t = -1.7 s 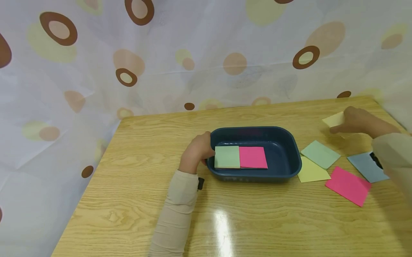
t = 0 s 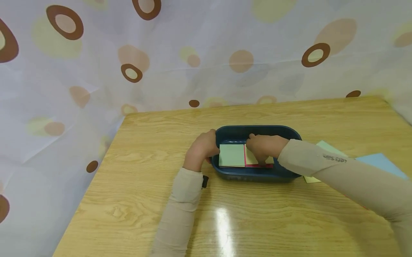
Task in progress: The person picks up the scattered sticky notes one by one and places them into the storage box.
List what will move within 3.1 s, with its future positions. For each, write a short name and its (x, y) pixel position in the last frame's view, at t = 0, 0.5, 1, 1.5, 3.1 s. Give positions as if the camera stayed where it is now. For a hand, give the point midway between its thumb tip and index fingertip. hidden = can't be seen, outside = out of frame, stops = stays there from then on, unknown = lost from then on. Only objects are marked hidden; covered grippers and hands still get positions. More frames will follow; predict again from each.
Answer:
right hand: (259, 156) (258, 155) (258, 157) (253, 149) (325, 152)

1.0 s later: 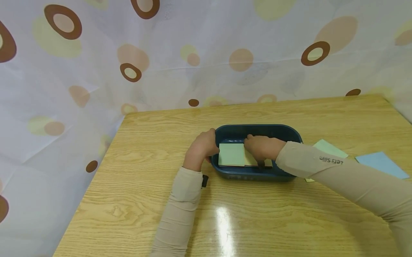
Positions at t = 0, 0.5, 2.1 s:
right hand: (258, 156) (252, 148) (324, 151)

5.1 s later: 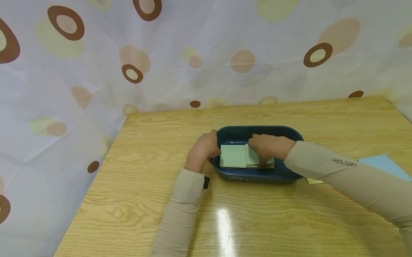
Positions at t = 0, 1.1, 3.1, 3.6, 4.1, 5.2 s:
yellow sticky note pad: (316, 173) (316, 173) hidden (322, 163) (324, 152) (265, 144)

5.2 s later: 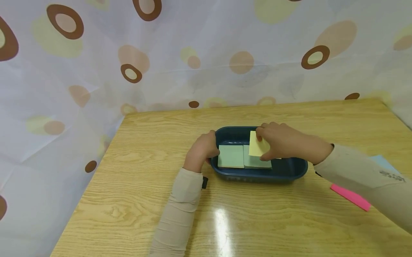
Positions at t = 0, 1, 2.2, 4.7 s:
yellow sticky note pad: (263, 144) (257, 156) stops
right hand: (262, 151) (252, 153) (254, 152) unknown

